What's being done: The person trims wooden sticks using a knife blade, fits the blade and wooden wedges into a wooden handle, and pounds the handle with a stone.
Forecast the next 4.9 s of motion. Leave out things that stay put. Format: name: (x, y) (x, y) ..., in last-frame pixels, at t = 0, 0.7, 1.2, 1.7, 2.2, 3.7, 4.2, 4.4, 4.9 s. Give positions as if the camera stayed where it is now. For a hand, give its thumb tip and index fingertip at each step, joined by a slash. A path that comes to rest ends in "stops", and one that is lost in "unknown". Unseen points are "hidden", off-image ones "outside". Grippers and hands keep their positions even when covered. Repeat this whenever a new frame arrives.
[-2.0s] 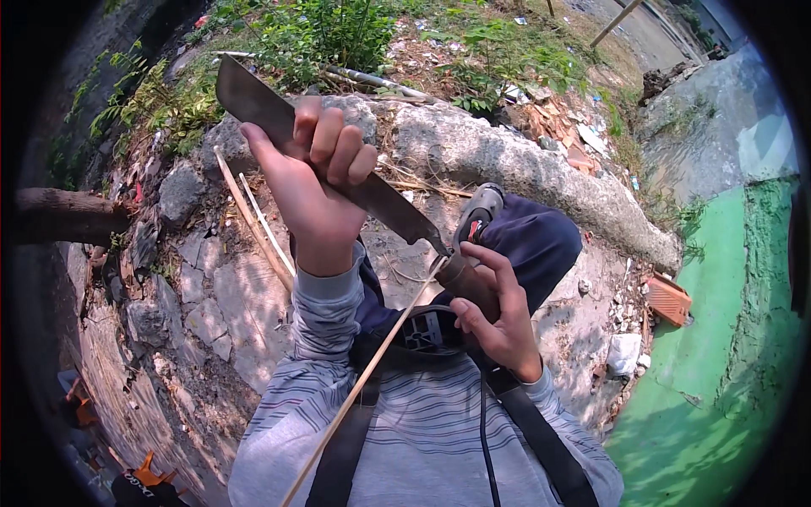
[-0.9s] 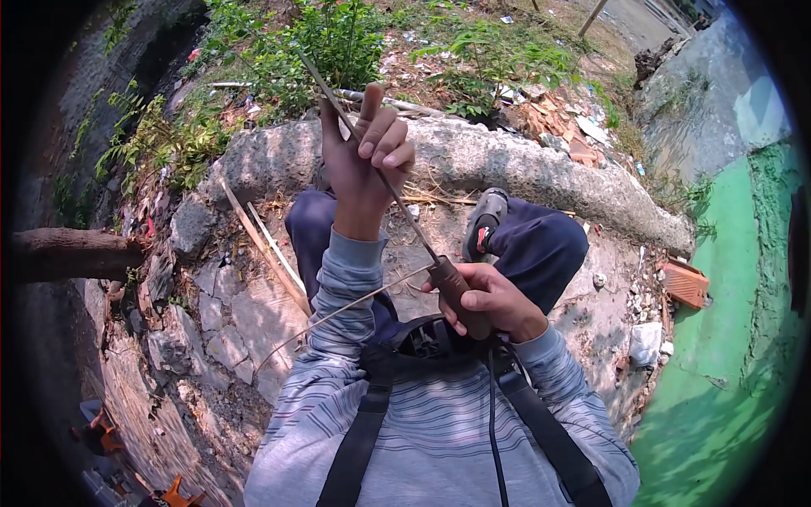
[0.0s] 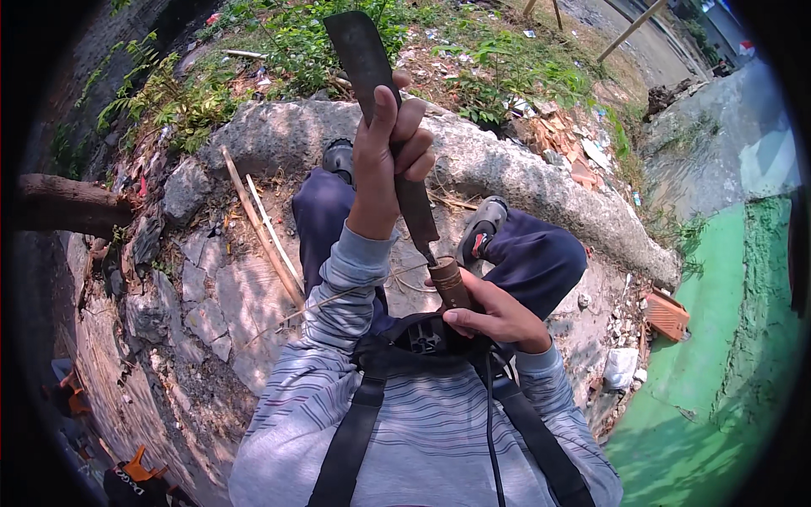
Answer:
dark metal knife blade: (384, 120) (437, 113) (497, 129) (512, 164) (483, 161) (471, 170) (476, 175) stops
brown wooden knife handle: (454, 292) (458, 275) (477, 200) (486, 204) (468, 209) (460, 222) (479, 223) (485, 219) (503, 205)
thin wooden stick: (329, 299) (317, 257) hidden hidden hidden hidden hidden hidden hidden
left hand: (367, 92)/(407, 79) (379, 71)/(451, 83) (433, 245)/(432, 251) (427, 243)/(419, 234) (421, 265)/(411, 258) (432, 265)/(426, 263) (443, 254)/(435, 252) stops
right hand: (447, 317)/(433, 284) (445, 293)/(437, 271) (465, 199)/(468, 200) (475, 197)/(475, 205) (458, 206)/(468, 212) (454, 224)/(458, 227) (472, 232)/(466, 229) (484, 218)/(470, 218) (502, 208)/(503, 217)

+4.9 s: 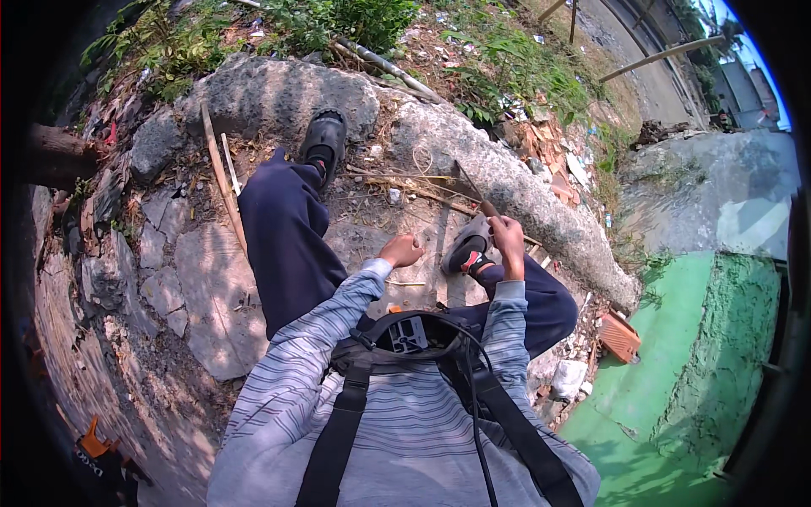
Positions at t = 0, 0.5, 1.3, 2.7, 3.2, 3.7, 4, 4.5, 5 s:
dark metal knife blade: (469, 181) (474, 173) (486, 157) (482, 160) (504, 152) (501, 161) (500, 165) (495, 165) (484, 128)
brown wooden knife handle: (493, 215) (516, 184) (537, 160) (525, 159) (557, 150) (553, 158) (539, 156) (554, 177) (556, 243)
thin wooden stick: hidden hidden (499, 142) hidden (480, 117) hidden hidden hidden (528, 100)
left hand: (424, 251)/(414, 247) (425, 250)/(416, 246) (431, 249)/(417, 245) (431, 245)/(421, 237) (428, 244)/(419, 236) (426, 246)/(418, 240) (429, 243)/(422, 237) (426, 230)/(418, 224) (385, 147)/(418, 152)
right hand: (491, 219)/(490, 227) (522, 177)/(519, 184) (540, 155)/(543, 157) (524, 152)/(530, 158) (559, 143)/(563, 146) (556, 151)/(560, 150) (552, 149)/(554, 151) (559, 171)/(559, 172) (575, 253)/(568, 235)

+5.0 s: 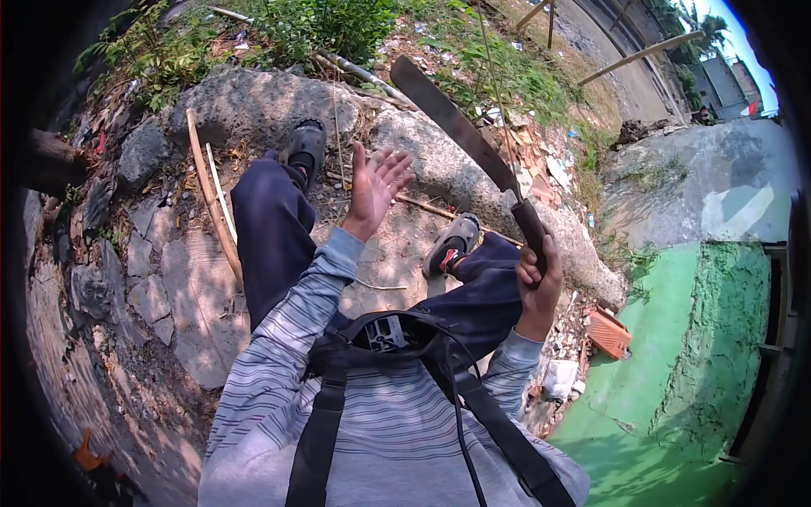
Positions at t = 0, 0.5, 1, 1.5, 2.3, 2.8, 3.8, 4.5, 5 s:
dark metal knife blade: (454, 124) (380, 143) (355, 150) (354, 158) (358, 160) (354, 157) (345, 148) (326, 179) (348, 181)
brown wooden knife handle: (531, 232) (479, 268) (471, 283) (468, 292) (457, 302) (465, 299) (468, 292) (456, 314) (465, 315)
thin wooden stick: (495, 95) (445, 114) (408, 122) (425, 133) (409, 142) (390, 137) (389, 122) (309, 130) (313, 124)
left hand: (359, 145)/(393, 152) (296, 90)/(375, 95) (254, 83)/(326, 113) (240, 79)/(313, 116) (259, 67)/(327, 113) (235, 70)/(313, 106) (211, 59)/(295, 88) (179, 67)/(239, 94) (198, 53)/(272, 93)
right hand: (550, 239)/(542, 224) (500, 273)/(475, 251) (478, 297)/(462, 266) (496, 304)/(451, 286) (478, 316)/(438, 296) (489, 311)/(446, 294) (499, 296)/(445, 282) (495, 336)/(446, 297) (479, 349)/(440, 333)

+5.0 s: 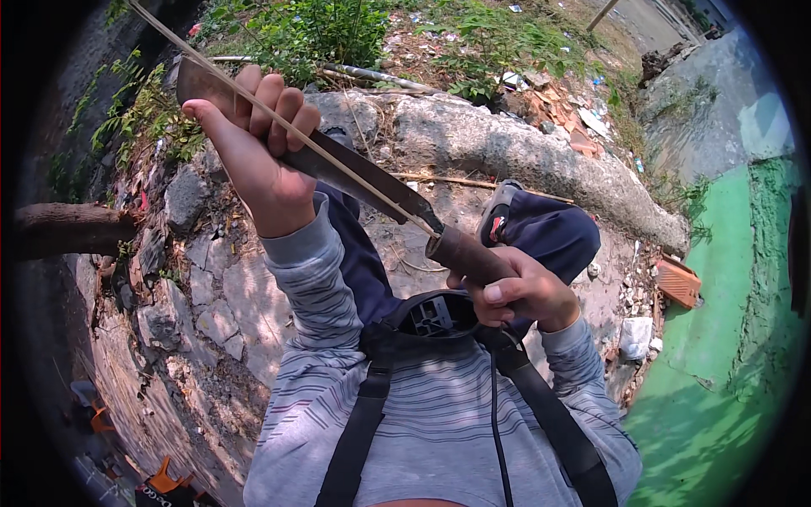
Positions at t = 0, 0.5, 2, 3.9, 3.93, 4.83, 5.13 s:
dark metal knife blade: (308, 153) (305, 139) (446, 200) (360, 158) (365, 160) (412, 197) (414, 200)
brown wooden knife handle: (471, 260) (457, 261) (496, 226) (390, 226) (390, 227) (412, 239) (414, 241)
thin wooden stick: (285, 124) (407, 105) (582, 276) (616, 242) (614, 238) (541, 241) (520, 218)
left hand: (183, 104)/(240, 112) (180, 81)/(230, 96) (480, 254)/(485, 201) (389, 209)/(393, 185) (388, 207)/(394, 187) (432, 246)/(439, 229) (439, 254)/(437, 239)
right hand: (489, 291)/(453, 284) (456, 285)/(450, 288) (484, 257)/(469, 214) (540, 226)/(556, 226) (532, 225)/(547, 223) (469, 222)/(477, 220) (468, 223)/(479, 213)

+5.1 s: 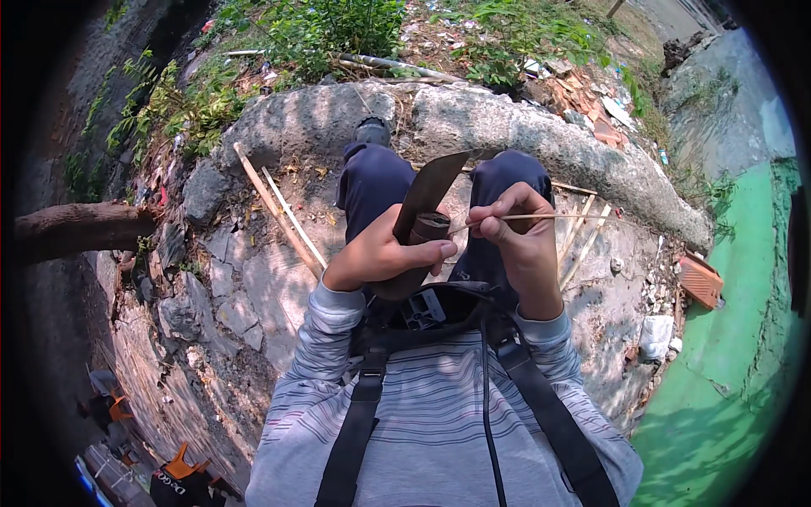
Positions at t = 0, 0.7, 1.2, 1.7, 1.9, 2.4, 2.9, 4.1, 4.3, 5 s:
dark metal knife blade: (426, 196) (421, 208) (418, 211) (430, 236) (444, 232) (440, 236) (414, 251) (401, 202) (395, 200) (384, 192)
brown wooden knife handle: (426, 240) (421, 236) (417, 240) (429, 263) (433, 262) (436, 272) (429, 284) (424, 256) (421, 254) (415, 251)
thin wooden stick: (539, 217) (504, 205) (493, 235) (481, 224) (474, 229) (462, 240) (455, 248) (459, 211) (454, 212) (433, 215)
left hand: (452, 254)/(450, 237) (450, 254)/(437, 229) (448, 258)/(431, 230) (461, 265)/(445, 232) (464, 271)/(453, 238) (464, 301)/(471, 224) (463, 310)/(458, 251) (459, 268)/(446, 204) (455, 262)/(443, 198) (451, 255)/(438, 203)
right hand: (482, 222)/(495, 210) (513, 219)/(524, 211) (490, 238)/(491, 231) (501, 221)/(491, 232) (489, 229)/(484, 224) (479, 244)/(470, 234) (474, 249)/(459, 238) (469, 221)/(484, 206) (469, 217)/(478, 204) (483, 236)/(447, 210)

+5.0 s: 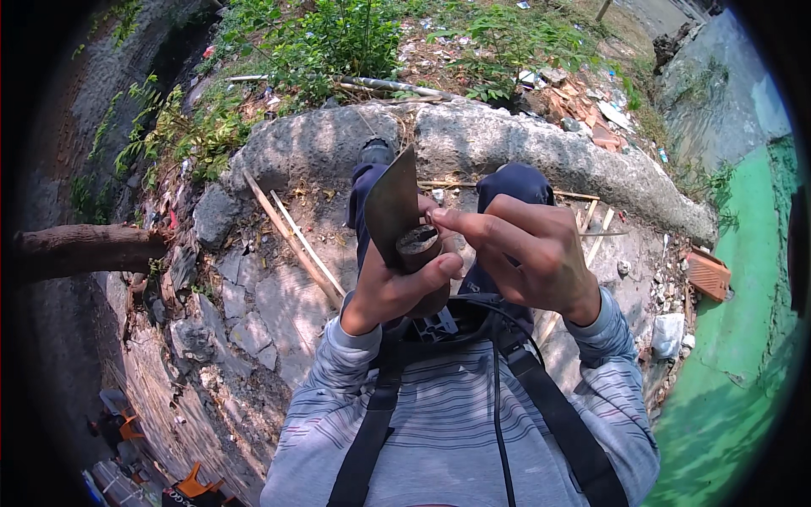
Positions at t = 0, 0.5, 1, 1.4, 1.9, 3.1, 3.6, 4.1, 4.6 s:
dark metal knife blade: (392, 207) (370, 201) (309, 200) (326, 187) (353, 182) (353, 187) (329, 176) (298, 224) (393, 264)
brown wooden knife handle: (422, 259) (410, 260) (390, 260) (393, 257) (402, 255) (400, 251) (397, 238) (377, 263) (412, 272)
thin wooden stick: (437, 224) (450, 234) (446, 240) (449, 234) (440, 253) hidden hidden (472, 193) (460, 200)
left hand: (455, 261)/(441, 214) (445, 261)/(425, 235) (392, 255)/(380, 217) (413, 242)/(393, 218) (432, 254)/(413, 227) (443, 258)/(421, 230) (423, 222)/(407, 186) (427, 278)/(396, 220) (448, 308)/(420, 235)
right hand: (484, 241)/(449, 219) (490, 237)/(469, 226) (495, 237)/(481, 228) (478, 244)/(471, 231) (458, 260)/(448, 250) (440, 256)/(433, 206) (437, 230)/(447, 186) (469, 230)/(464, 170) (474, 239)/(482, 174)

